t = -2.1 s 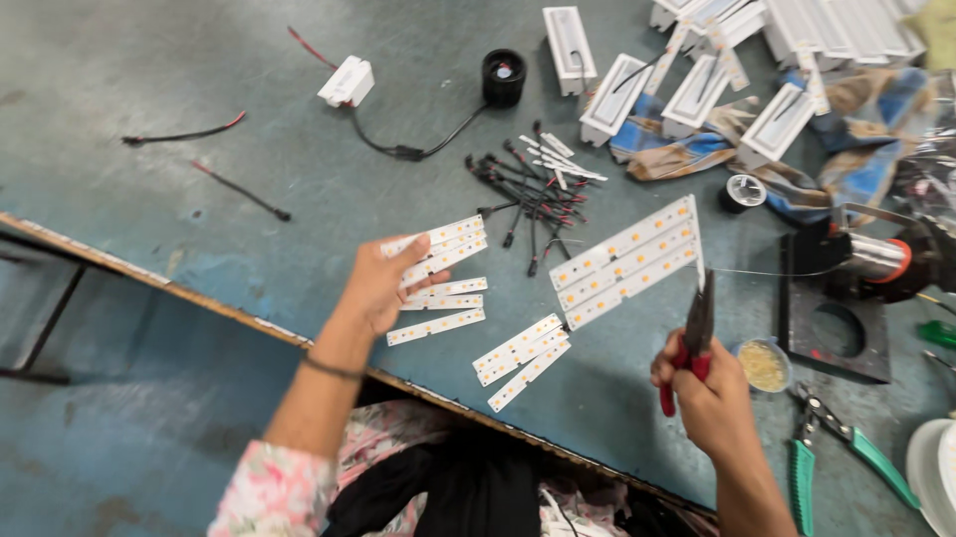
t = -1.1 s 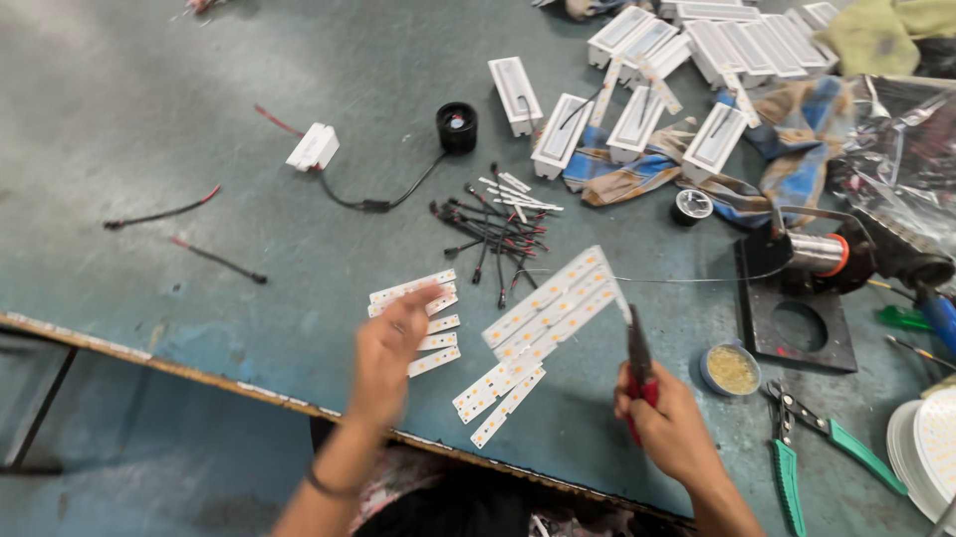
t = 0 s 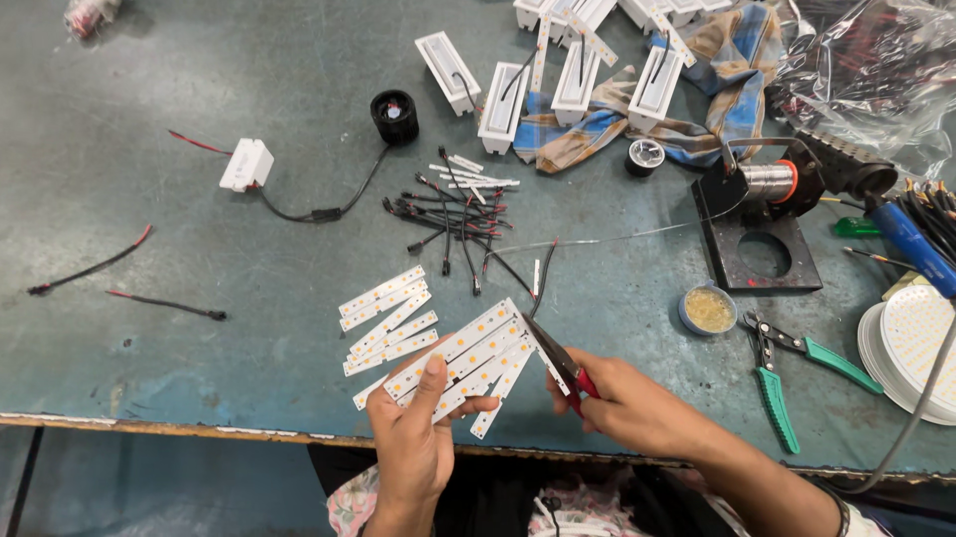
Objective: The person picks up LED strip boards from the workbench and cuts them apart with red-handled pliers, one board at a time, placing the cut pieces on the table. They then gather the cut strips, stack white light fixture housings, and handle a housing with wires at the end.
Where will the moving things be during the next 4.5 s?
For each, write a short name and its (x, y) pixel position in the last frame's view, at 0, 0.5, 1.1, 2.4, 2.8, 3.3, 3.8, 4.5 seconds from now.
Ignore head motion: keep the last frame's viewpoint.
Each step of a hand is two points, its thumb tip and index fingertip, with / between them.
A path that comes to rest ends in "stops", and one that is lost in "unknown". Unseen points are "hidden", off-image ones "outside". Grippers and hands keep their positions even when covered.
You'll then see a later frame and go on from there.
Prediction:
red-handled pliers: (569, 374) (573, 370) (570, 370) (586, 333) (579, 312) (576, 289) (568, 280) (570, 308)
LED strip board panel: (460, 358) (464, 362) (463, 363) (492, 327) (488, 309) (493, 308) (482, 297) (458, 290)
thin white board edge rail: (541, 349) (543, 349) (544, 351) hidden hidden hidden hidden (529, 282)
left hand: (434, 359)/(455, 339) (438, 363)/(456, 341) (442, 367)/(456, 343) (467, 333)/(479, 310) (465, 314)/(475, 293) (477, 316)/(471, 292) (465, 302)/(466, 280) (429, 287)/(446, 272)
right hand: (585, 409)/(555, 393) (595, 402)/(568, 386) (587, 398)/(575, 383) (596, 358)/(589, 354) (587, 332)/(581, 323) (597, 307)/(586, 296) (588, 301)/(577, 293) (594, 343)/(561, 328)

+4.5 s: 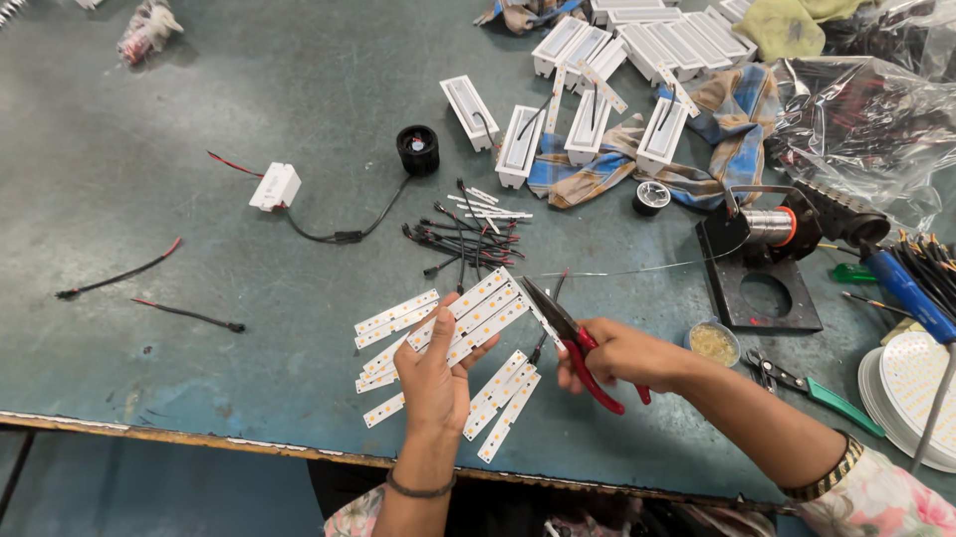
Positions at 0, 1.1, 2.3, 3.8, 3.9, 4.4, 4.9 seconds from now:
red-handled pliers: (577, 340) (578, 352) (535, 311) (555, 323) (557, 322) (563, 330) (575, 304)
LED strip board panel: (469, 316) (480, 330) (453, 300) (470, 319) (476, 324) (488, 336) (486, 336)
thin white board edge rail: (538, 312) (553, 337) (501, 282) (523, 289) (527, 290) (537, 297) (548, 280)
left hand: (442, 312)/(458, 299) (457, 323)/(470, 311) (423, 304)/(441, 289) (444, 328)/(457, 311) (454, 329)/(463, 308) (486, 357)/(479, 320) (478, 358)/(471, 327)
right hand: (599, 375)/(567, 359) (586, 378)/(580, 374) (558, 340)/(533, 330) (570, 351)/(549, 341) (569, 347)/(551, 341) (574, 354)/(556, 348) (585, 333)/(579, 330)

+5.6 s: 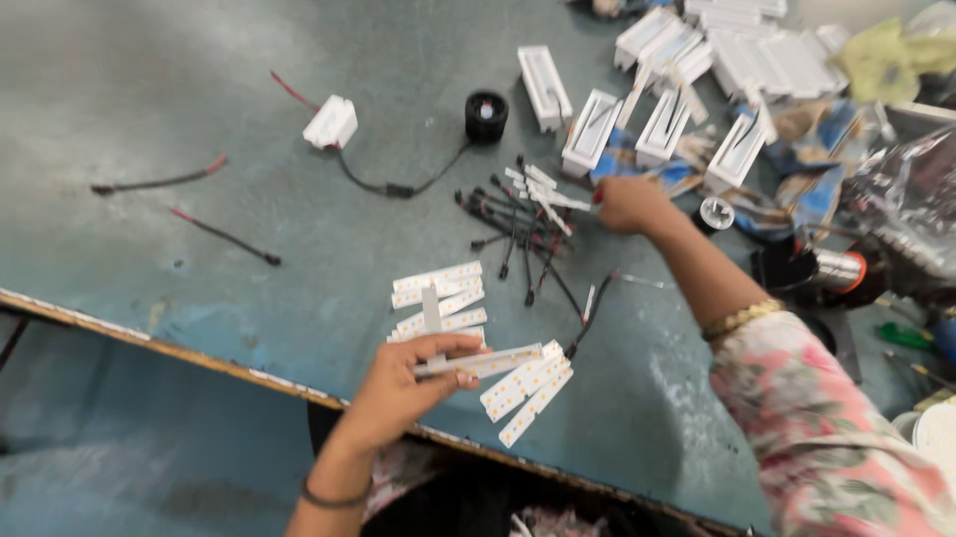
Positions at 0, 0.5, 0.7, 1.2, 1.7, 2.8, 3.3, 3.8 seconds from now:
red-handled pliers: (600, 200) (679, 333) (667, 329) (614, 248) (637, 239) outside hidden hidden
LED strip board panel: (481, 359) (546, 385) (492, 378) (470, 381) (578, 445) (539, 406) (479, 403) (606, 424)
single LED strip: (432, 309) hidden hidden hidden (483, 377) stops
left hand: (467, 380)/(478, 345) (520, 388)/(535, 362) (475, 395)/(483, 353) (456, 394)/(460, 357) (558, 451)/(572, 425) (523, 405)/(536, 383) (460, 385)/(487, 377) (609, 530)/(604, 452)
right hand: (606, 210)/(602, 204) (677, 364)/(649, 329) (672, 349)/(655, 330) (616, 267)/(623, 243) (633, 255)/(641, 233) outside (720, 531)/(720, 522) outside

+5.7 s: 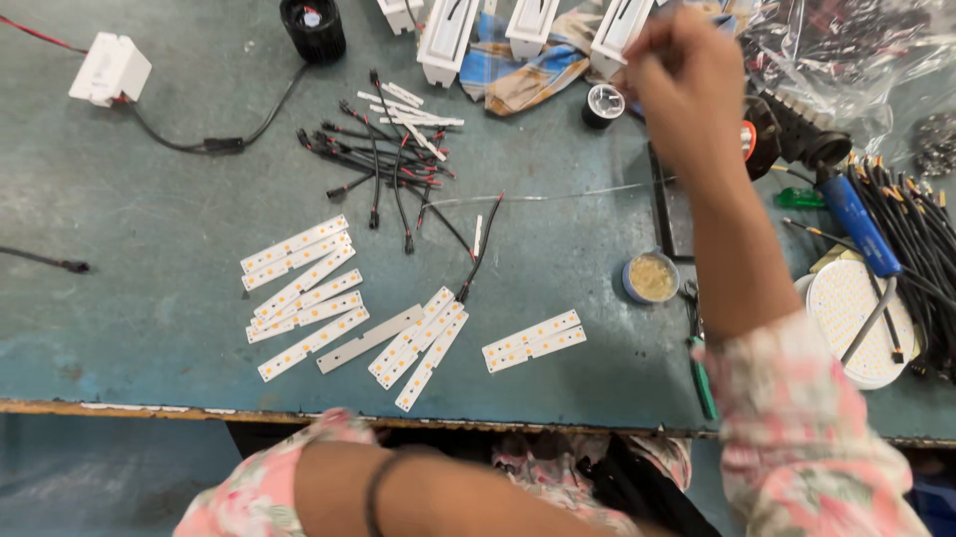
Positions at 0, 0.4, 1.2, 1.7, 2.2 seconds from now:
white light housing with wire: (400, 12) (400, 12) (400, 12) outside outside
white light housing with wired LED strip: (447, 36) (447, 36) (470, 34) (460, 4) (455, 2)
white light housing with wired LED strip: (530, 22) (530, 22) (530, 22) (509, 5) (522, 3)
white light housing with wired LED strip: (618, 33) outside (615, 11) outside (591, 3)
right hand: (646, 71)/(638, 74) (601, 36)/outside (564, 15)/(603, 26) (527, 23)/(578, 28) (556, 10)/(603, 20)

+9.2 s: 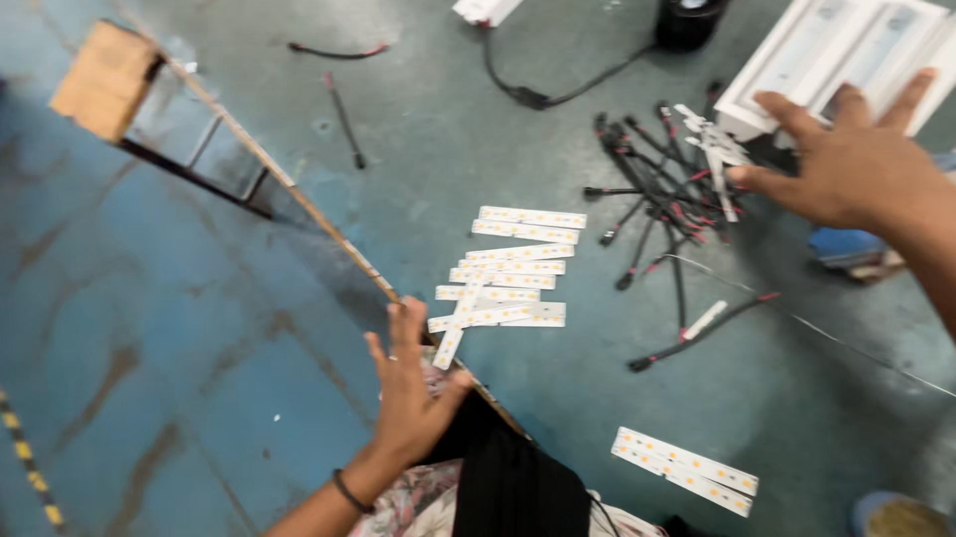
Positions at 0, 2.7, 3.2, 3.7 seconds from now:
set of three white housings: (836, 67) (839, 93) stops
right hand: (737, 175)/(765, 91) outside outside outside

